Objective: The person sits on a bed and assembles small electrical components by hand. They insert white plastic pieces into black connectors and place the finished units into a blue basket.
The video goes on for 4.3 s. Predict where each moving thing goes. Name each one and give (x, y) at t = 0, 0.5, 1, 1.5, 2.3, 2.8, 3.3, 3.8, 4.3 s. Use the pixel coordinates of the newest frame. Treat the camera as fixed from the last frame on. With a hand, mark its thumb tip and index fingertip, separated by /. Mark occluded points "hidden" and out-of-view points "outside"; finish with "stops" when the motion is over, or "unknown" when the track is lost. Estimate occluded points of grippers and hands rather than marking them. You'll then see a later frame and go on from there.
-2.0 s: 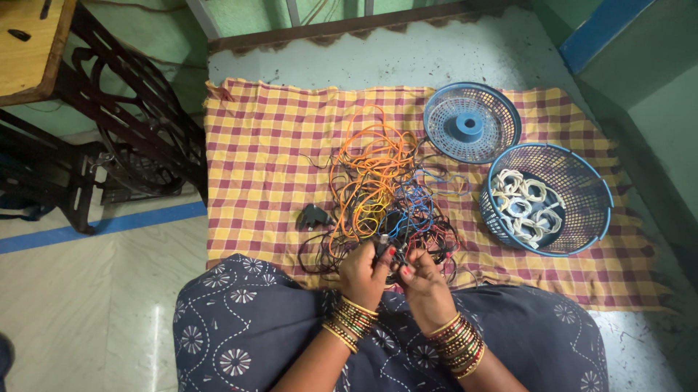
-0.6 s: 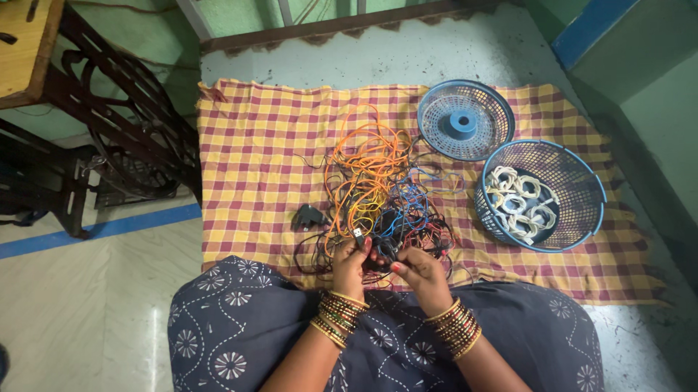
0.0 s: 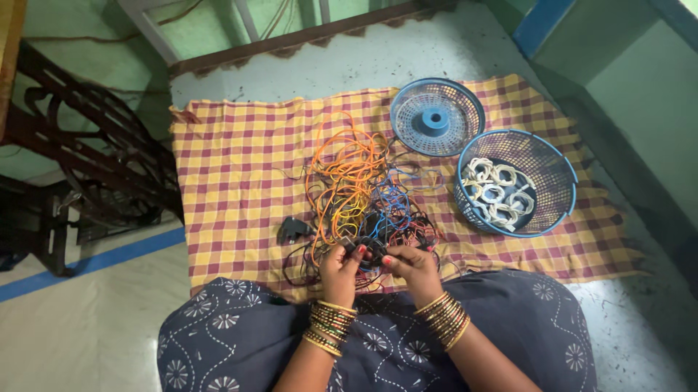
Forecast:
coiled black USB cable: (370, 252) (381, 249) (508, 185) (494, 199) (482, 210) (479, 208) (478, 209) (472, 205) (472, 205)
left hand: (362, 246)/(363, 248) (363, 246)/(363, 231) (350, 243)/(357, 239) (353, 246)/(358, 243) (354, 249)/(360, 245) (354, 249)/(360, 245) (354, 249)/(360, 245) (349, 246)/(355, 243) (342, 243)/(349, 241)
right hand: (387, 260)/(386, 254) (397, 260)/(400, 258) (513, 195)/(519, 187) (506, 209)/(509, 201) (494, 206)/(492, 205) (488, 206)/(483, 193) (483, 210)/(479, 198) (487, 199)/(485, 192) (481, 201)/(479, 194)

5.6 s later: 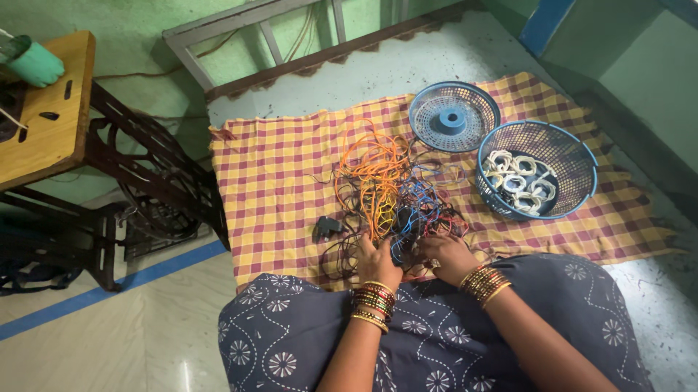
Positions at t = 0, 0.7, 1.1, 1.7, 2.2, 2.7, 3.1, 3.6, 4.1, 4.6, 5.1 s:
long thin black cable: hidden hidden hidden (416, 241) (416, 239) (405, 246) (427, 231) (458, 223) (405, 225) (420, 232) (420, 226)
left hand: (393, 264)/(388, 238) (392, 250)/(381, 230) (385, 236)/(385, 230) (411, 246)/(412, 216) (411, 244)/(404, 241) (390, 226)/(410, 230) (412, 243)/(418, 247) (422, 246)/(408, 249) (357, 216)/(333, 213) (417, 243)/(413, 234) (381, 224)/(385, 224)
right hand: (433, 267)/(424, 260) (429, 202)/(429, 197) (415, 181)/(407, 178) (422, 241)/(421, 236) (429, 245)/(428, 237) (413, 273)/(407, 262) (437, 228)/(432, 211) (498, 189)/(503, 179) (452, 219)/(450, 208) (429, 237)/(424, 215) (446, 226)/(456, 197)

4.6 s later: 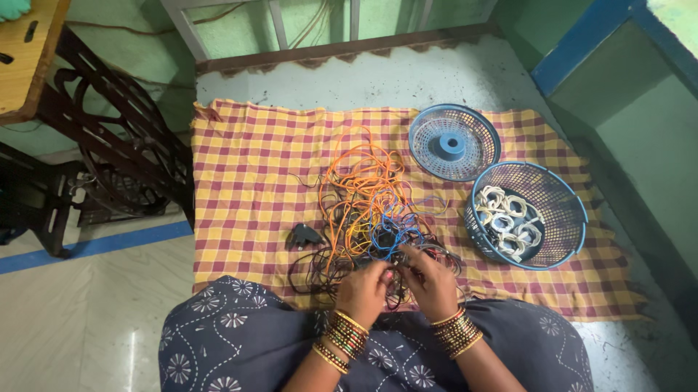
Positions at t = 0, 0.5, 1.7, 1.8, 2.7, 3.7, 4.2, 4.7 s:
long thin black cable: (395, 264) (397, 256) (432, 266) (434, 263) (397, 275) (429, 268) (412, 272) (397, 273)
left hand: (390, 274)/(388, 263) (356, 248)/(360, 248) (395, 279)/(386, 275) (388, 275)/(378, 273) (394, 280)/(390, 278) (382, 284)/(381, 267) (401, 284)/(392, 273) (390, 278)/(395, 269)
right hand: (404, 270)/(403, 247) (424, 259)/(440, 232) (479, 245)/(473, 251) (498, 243)/(492, 249) (402, 280)/(403, 275) (540, 270)/(531, 282) (437, 265)/(436, 258) (402, 280)/(407, 278)

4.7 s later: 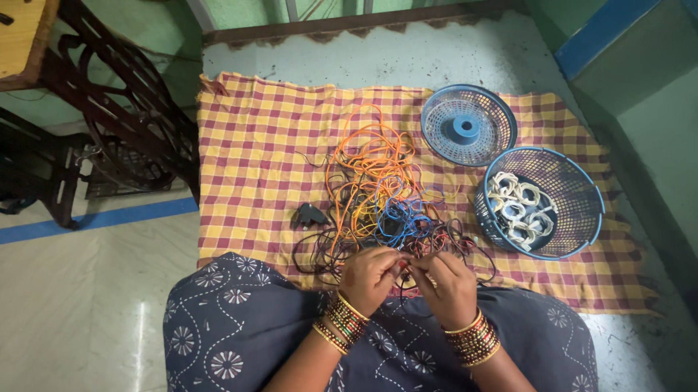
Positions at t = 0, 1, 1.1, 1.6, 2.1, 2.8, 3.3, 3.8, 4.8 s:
long thin black cable: (408, 259) (406, 262) (400, 256) (409, 263) (402, 246) (392, 266) (386, 252) (412, 259) (413, 258)
left hand: (401, 264)/(406, 256) (399, 267)/(394, 263) (385, 248)/(391, 247) (403, 268)/(409, 259) (392, 255)/(379, 209) (385, 263)/(347, 194) (376, 235)/(340, 201) (377, 242)/(398, 254) (406, 260)/(404, 264)
right hand: (413, 267)/(419, 265) (416, 262)/(415, 259) (417, 263)/(418, 259) (415, 269)/(417, 263) (426, 257)/(425, 259) (417, 276)/(416, 277) (459, 257)/(460, 255) (434, 269)/(435, 262) (428, 264)/(412, 260)

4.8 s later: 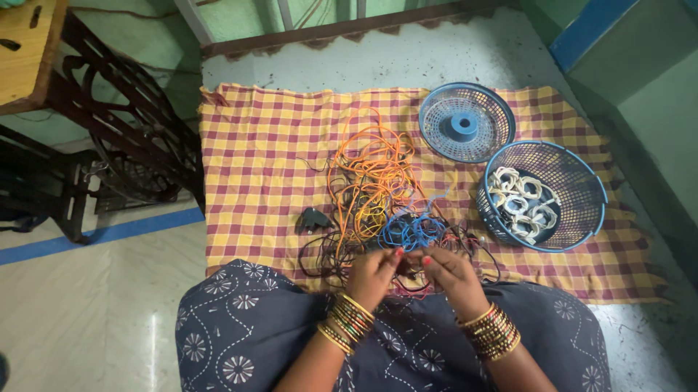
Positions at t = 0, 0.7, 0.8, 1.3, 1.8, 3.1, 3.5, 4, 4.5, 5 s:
long thin black cable: (411, 255) (385, 261) (382, 257) (397, 258) (410, 264) (425, 262) (426, 254) (396, 261) (387, 260) (390, 251)
left hand: (404, 257)/(404, 261) (386, 272)/(374, 225) (382, 263)/(360, 218) (396, 264)/(393, 225) (403, 273)/(377, 276) (409, 279)/(416, 270) (366, 241)/(370, 255) (389, 257)/(388, 268) (372, 246)/(375, 261) (361, 245)/(365, 252)
right hand: (426, 260)/(411, 257) (412, 272)/(404, 265) (411, 268)/(403, 263) (411, 271)/(402, 269) (442, 244)/(432, 257) (488, 245)/(476, 255) (575, 233)/(561, 245) (407, 277)/(403, 250) (404, 272)/(404, 243) (436, 262)/(431, 260)

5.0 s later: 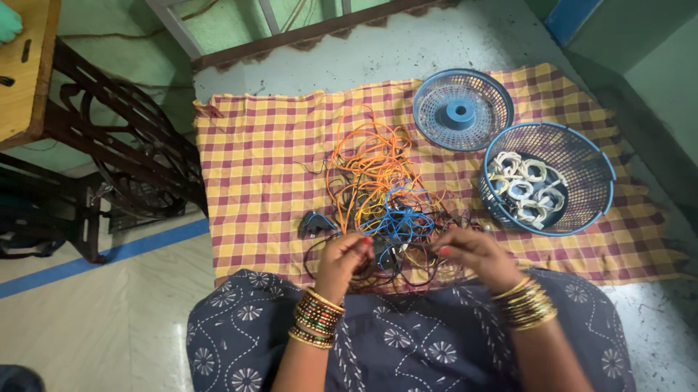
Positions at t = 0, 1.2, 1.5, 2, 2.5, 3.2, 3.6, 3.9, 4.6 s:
long thin black cable: (395, 245) (378, 234) (360, 269) (412, 276) (434, 266) stops
left hand: (364, 241)/(370, 247) (338, 234)/(352, 222) (306, 222)/(307, 202) (379, 269)/(391, 261) (408, 285)/(423, 290) (422, 308)/(434, 284) (421, 296)/(424, 303) (421, 303)/(439, 297) (419, 294)/(429, 286)
right hand: (443, 253)/(437, 251) (467, 221)/(463, 212) (422, 301)/(414, 300) (457, 282)/(453, 279) (469, 238)/(462, 235) (466, 234)/(459, 230) (464, 234)/(459, 230) (464, 233)/(458, 228) (467, 229)/(461, 225)

